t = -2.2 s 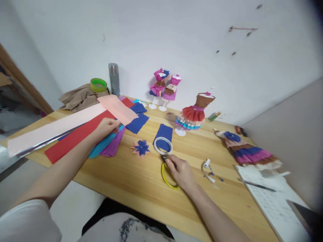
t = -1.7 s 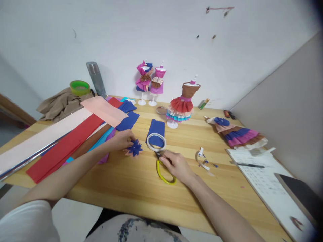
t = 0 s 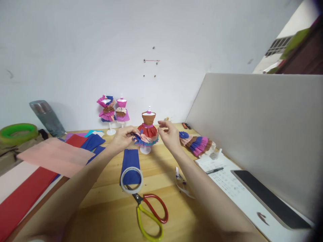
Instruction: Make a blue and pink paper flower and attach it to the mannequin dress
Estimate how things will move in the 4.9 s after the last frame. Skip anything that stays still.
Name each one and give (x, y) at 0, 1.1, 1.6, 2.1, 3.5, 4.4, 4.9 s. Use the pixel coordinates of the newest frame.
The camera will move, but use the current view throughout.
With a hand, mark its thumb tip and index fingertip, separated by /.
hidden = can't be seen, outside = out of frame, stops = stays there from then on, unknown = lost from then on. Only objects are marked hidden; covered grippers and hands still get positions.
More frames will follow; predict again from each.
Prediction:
blue and pink paper flower: (142, 138) (147, 130) stops
left hand: (136, 138)/(137, 137) (143, 129)/(143, 128) (142, 128)/(143, 126) (144, 128)/(144, 127) (144, 129)/(145, 126) (146, 129)/(147, 126) (144, 129)/(147, 123)
right hand: (159, 128)/(157, 123) (152, 125)/(148, 124) (153, 127)/(148, 125) (148, 130)/(150, 127) (149, 129)/(150, 128) stops

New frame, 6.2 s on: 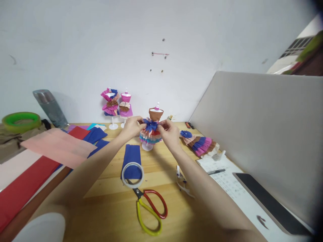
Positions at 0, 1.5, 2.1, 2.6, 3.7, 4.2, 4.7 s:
left hand: (145, 123)/(145, 123) (148, 132)/(152, 128) (149, 138)/(152, 139) (149, 137)/(152, 136) (150, 130)/(149, 133) (150, 130)/(148, 135) (147, 123)/(146, 131)
right hand: (159, 126)/(159, 127) (155, 138)/(150, 136) (158, 138)/(153, 138) (159, 136)/(154, 135) (154, 136)/(151, 133) (154, 137)/(149, 135) (155, 130)/(153, 132)

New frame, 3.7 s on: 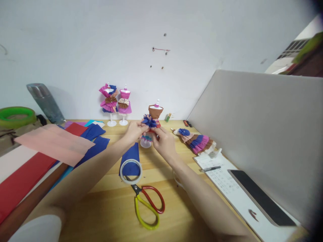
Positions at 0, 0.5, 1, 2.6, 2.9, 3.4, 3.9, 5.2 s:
left hand: (149, 127)/(148, 130) (149, 127)/(147, 132) (146, 120)/(145, 128) unknown
right hand: (153, 133)/(149, 130) (153, 134)/(148, 132) (154, 127)/(152, 129) (127, 203)/(136, 206) (124, 216)/(131, 215) (126, 211)/(134, 212) (128, 209)/(134, 212) (125, 198)/(120, 181)

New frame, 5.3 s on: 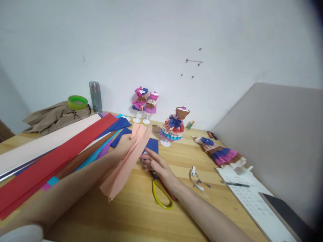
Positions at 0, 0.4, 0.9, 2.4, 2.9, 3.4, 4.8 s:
peach crepe paper sheet: hidden (120, 173) (122, 177) (146, 179) (133, 192) (139, 194) (137, 179)
right hand: (150, 161)/(144, 151) (154, 152)/(152, 153) (163, 142)/(165, 144) (145, 161)/(147, 166) (149, 164)/(150, 169) (141, 176)/(142, 160) (150, 168)/(151, 155)

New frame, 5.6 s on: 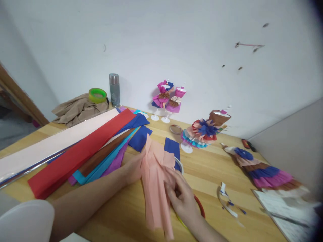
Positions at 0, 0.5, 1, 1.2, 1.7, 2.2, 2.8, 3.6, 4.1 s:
peach crepe paper sheet: (156, 183) (109, 157) (94, 149) stops
white tape roll: (177, 167) (177, 167) (173, 166) (172, 166) (184, 156) (180, 155) (176, 156) (179, 157) (182, 157)
dark blue paper piece: (172, 149) (172, 149) (172, 149) (172, 149) (176, 161) (154, 130) (146, 143) (176, 150) (176, 150)
left hand: (152, 150)/(163, 157) (126, 129)/(126, 122) (139, 141)/(139, 139) (160, 153)/(158, 154) (171, 157)/(166, 152) (147, 130)/(146, 130) (139, 137)/(139, 137) (175, 161)/(174, 166) (178, 164)/(176, 170)
right hand: (168, 183)/(164, 168) (167, 184)/(163, 169) (176, 175)/(170, 176) (172, 177)/(171, 177) (191, 162)/(187, 164) (186, 166)/(179, 162) stops

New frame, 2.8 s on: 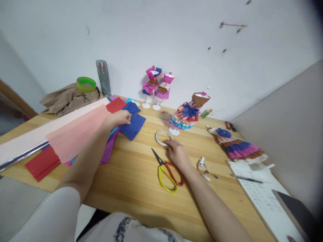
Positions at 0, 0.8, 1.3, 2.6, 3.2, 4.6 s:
white tape roll: (164, 138) (166, 138) (168, 138) (165, 134) (168, 142) (181, 143)
dark blue paper piece: (133, 126) (154, 126) (154, 126) (154, 126) (154, 126) (140, 120)
left hand: (128, 123)/(128, 123) (161, 141)/(161, 146) (164, 144)/(163, 149) (163, 137)/(161, 139) (166, 157)/(164, 160) (142, 125)/(142, 124)
right hand: (169, 146)/(163, 143) (169, 146)/(164, 143) (170, 146)/(164, 143) (179, 142)/(175, 140) (167, 144)/(167, 151) (165, 146)/(164, 150)

